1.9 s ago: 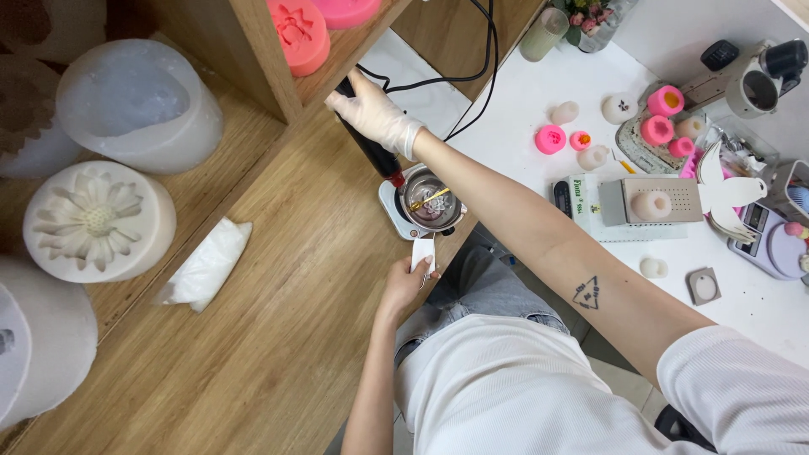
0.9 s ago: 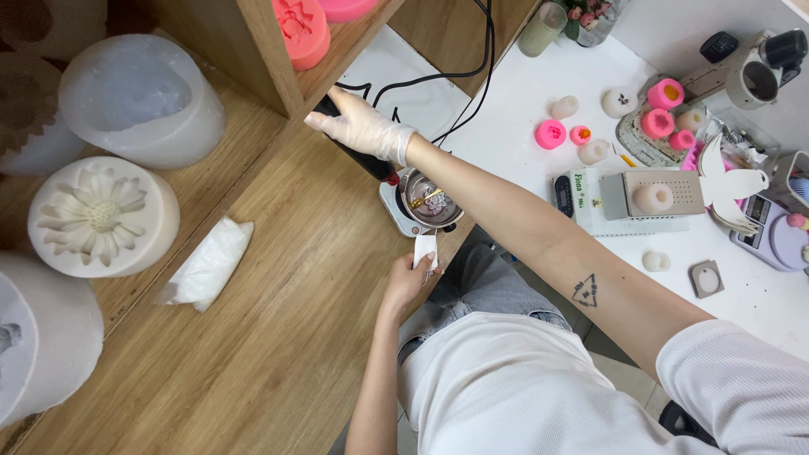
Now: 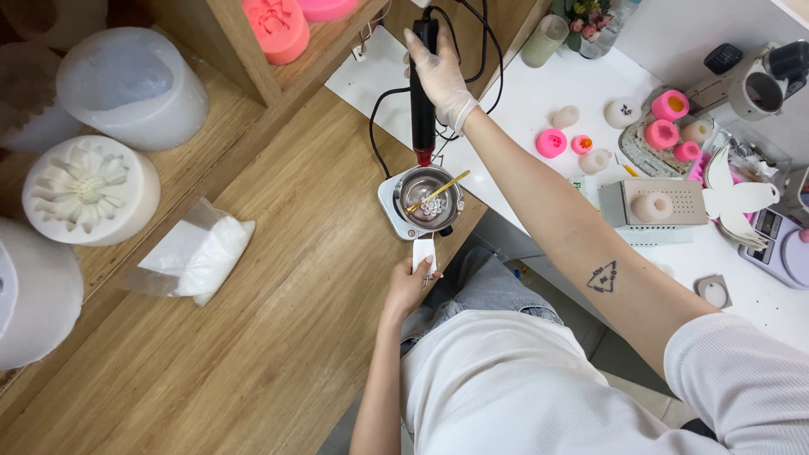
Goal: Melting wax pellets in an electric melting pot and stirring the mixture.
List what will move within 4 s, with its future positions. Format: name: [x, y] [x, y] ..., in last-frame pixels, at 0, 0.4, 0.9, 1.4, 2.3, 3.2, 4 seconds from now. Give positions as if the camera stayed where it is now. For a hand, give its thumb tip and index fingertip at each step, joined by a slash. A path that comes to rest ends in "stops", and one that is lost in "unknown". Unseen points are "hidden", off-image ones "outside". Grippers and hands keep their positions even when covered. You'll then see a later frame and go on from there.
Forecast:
black heat gun with red nozzle: [422, 95] [473, 94] [502, 117] [478, 101] [474, 87] [470, 105] [470, 105]
steel melting pot with white handle: [427, 198] [425, 194] [424, 190] [421, 176] [418, 161] stops
gold stirring spoon: [440, 191] [440, 191] [440, 191] [440, 191] [440, 191] [440, 191] [422, 156]
left hand: [429, 258]/[433, 266] [428, 254]/[432, 264] [426, 252]/[430, 258] [428, 237]/[432, 246] [423, 218]/[428, 227] [423, 215]/[433, 224] [434, 214]/[438, 223]
right hand: [404, 35]/[417, 25] [495, 31]/[492, 39] [564, 92]/[536, 100] [483, 121]/[492, 143] [503, 113]/[485, 111] [528, 91]/[527, 88] [441, 130]/[440, 131]

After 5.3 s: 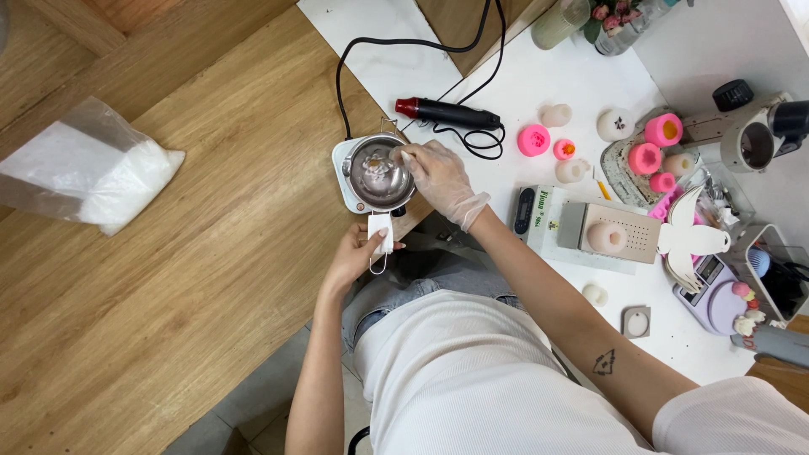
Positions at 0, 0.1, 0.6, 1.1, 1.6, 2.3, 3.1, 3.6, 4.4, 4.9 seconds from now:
left hand: [382, 229]/[381, 231] [375, 225]/[376, 230] [369, 229]/[372, 230] [385, 238]/[389, 237] [383, 237]/[390, 242] [388, 234]/[393, 244] [388, 238]/[393, 249] stops

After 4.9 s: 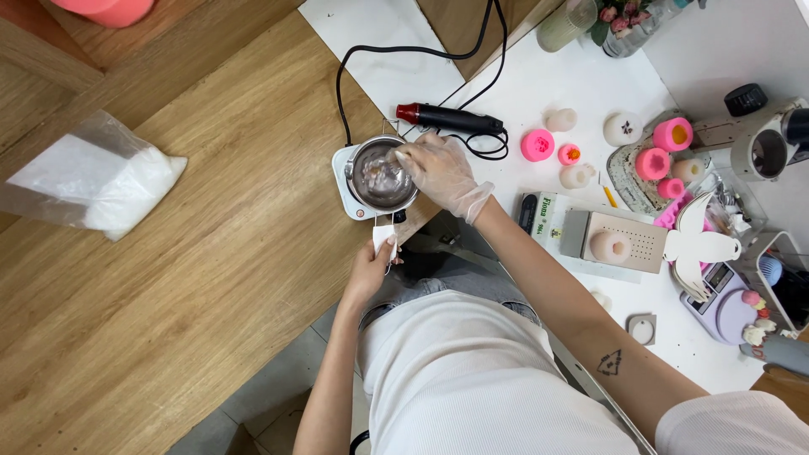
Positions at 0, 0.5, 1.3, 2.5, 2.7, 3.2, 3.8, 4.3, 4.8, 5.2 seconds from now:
steel melting pot with white handle: [382, 174] [385, 175] [386, 176] [390, 175] [388, 176] [386, 193] [380, 204] [410, 199] [405, 193] [400, 189]
gold stirring spoon: [391, 167] [391, 167] [406, 162] [406, 160] [406, 158] hidden hidden hidden [433, 183] [427, 178]
left hand: [391, 238]/[396, 252] [392, 238]/[396, 250] [392, 239]/[397, 250] [398, 237]/[402, 250] [397, 238]/[402, 249] [395, 261]/[399, 267] [386, 267]/[391, 270] [411, 263]/[414, 275] [407, 260]/[410, 272] [404, 254]/[407, 267]
right hand: [403, 154]/[402, 155] [406, 161]/[401, 157] [427, 142]/[420, 151] [415, 156]/[411, 160] [422, 154]/[417, 154] [419, 200]/[419, 193] [442, 207]/[439, 204] [453, 198]/[451, 194] [453, 184]/[450, 187] [441, 174]/[437, 174]

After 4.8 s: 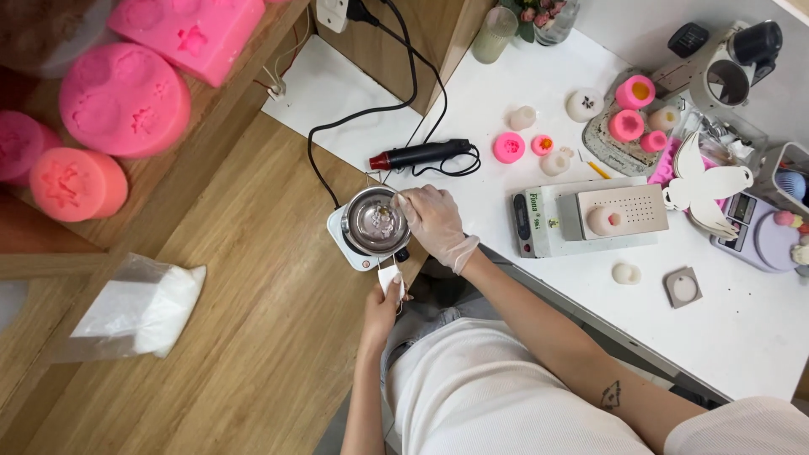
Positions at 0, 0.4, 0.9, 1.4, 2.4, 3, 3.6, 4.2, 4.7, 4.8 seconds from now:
steel melting pot with white handle: [377, 221] [371, 219] [375, 214] [372, 218] [373, 231] [367, 233] [362, 216] [363, 214] [354, 213] [353, 211]
gold stirring spoon: [391, 206] [385, 204] [396, 193] [389, 202] [389, 202] [389, 202] [389, 202] [389, 202] [364, 204] [360, 201]
left hand: [396, 280]/[404, 290] [391, 275]/[399, 286] [391, 273]/[400, 285] [384, 273]/[391, 284] [388, 282]/[393, 290] [377, 285]/[382, 294] [381, 271]/[388, 284] [392, 258]/[399, 266] [385, 261]/[392, 266] [384, 260]/[392, 266]
right hand: [399, 203]/[399, 206] [387, 198]/[386, 199] [406, 193]/[409, 189] [539, 367]/[545, 356] [519, 385]/[524, 358] [546, 362]/[541, 366] [546, 387]/[546, 380] [478, 256]/[478, 225] [366, 198]/[377, 175] [361, 195]/[370, 174]

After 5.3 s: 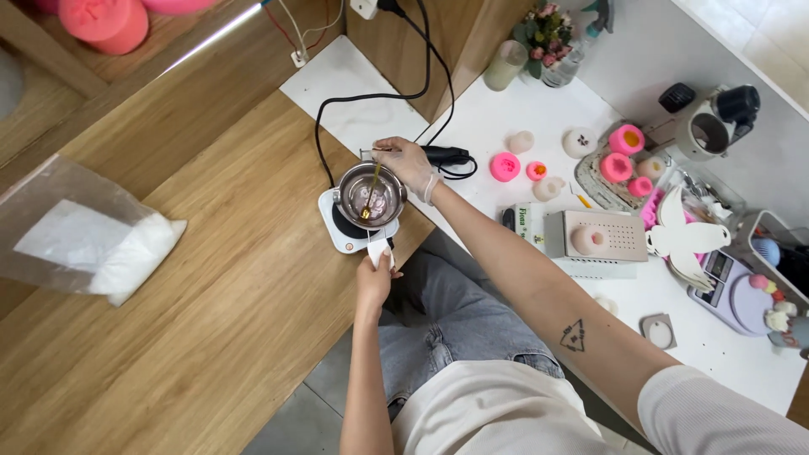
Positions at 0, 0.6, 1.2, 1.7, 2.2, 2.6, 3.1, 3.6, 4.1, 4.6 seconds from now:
steel melting pot with white handle: [370, 196] [370, 195] [369, 194] [368, 190] [363, 192] [367, 195] [365, 205] [321, 230] [322, 229] [347, 216]
gold stirring spoon: [372, 190] [372, 198] [381, 176] [382, 174] [380, 174] [386, 182] [374, 198] stops
small pale wax piece: [557, 182] [557, 182] [557, 182] [557, 182] [557, 182] [557, 182] [557, 182] [557, 182] [572, 143] [659, 150]
left hand: [385, 250]/[390, 256] [385, 249]/[388, 258] [381, 251]/[383, 261] [380, 249]/[383, 257] [378, 248]/[382, 256] [380, 250]/[383, 255] [374, 262]/[376, 274] [339, 288]/[340, 290] [339, 286]/[341, 286] [359, 273]/[360, 273]
right hand: [374, 153]/[376, 147] [364, 172]/[370, 169] [385, 164]/[383, 161] [384, 165]/[384, 165] [388, 159]/[389, 166] [396, 159]/[396, 163] [504, 230]/[489, 229] [590, 164]/[575, 145] [577, 142]/[574, 138] [670, 158]/[677, 133]

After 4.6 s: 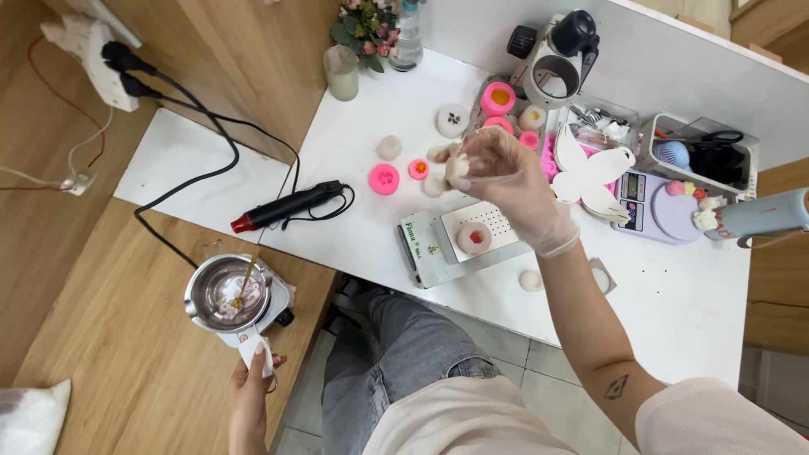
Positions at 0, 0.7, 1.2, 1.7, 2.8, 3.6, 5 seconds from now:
steel melting pot with white handle: [230, 293] [221, 269] [217, 273] [225, 271] stops
gold stirring spoon: [247, 277] [247, 277] [247, 277] [240, 259] [216, 278] [227, 288] [203, 282]
small pale wax piece: [458, 168] [228, 276] [200, 279] [200, 279] hidden hidden hidden
left hand: [258, 350]/[266, 345] [239, 328]/[248, 323] [233, 333]/[249, 332] [244, 332]/[256, 331] [252, 325]/[258, 325] stops
right hand: [461, 180]/[463, 150] [227, 288]/[230, 267] [198, 274]/[203, 257] [240, 247]/[251, 237] [202, 271]/[211, 273] [216, 292]/[221, 288] [199, 287]/[201, 286]

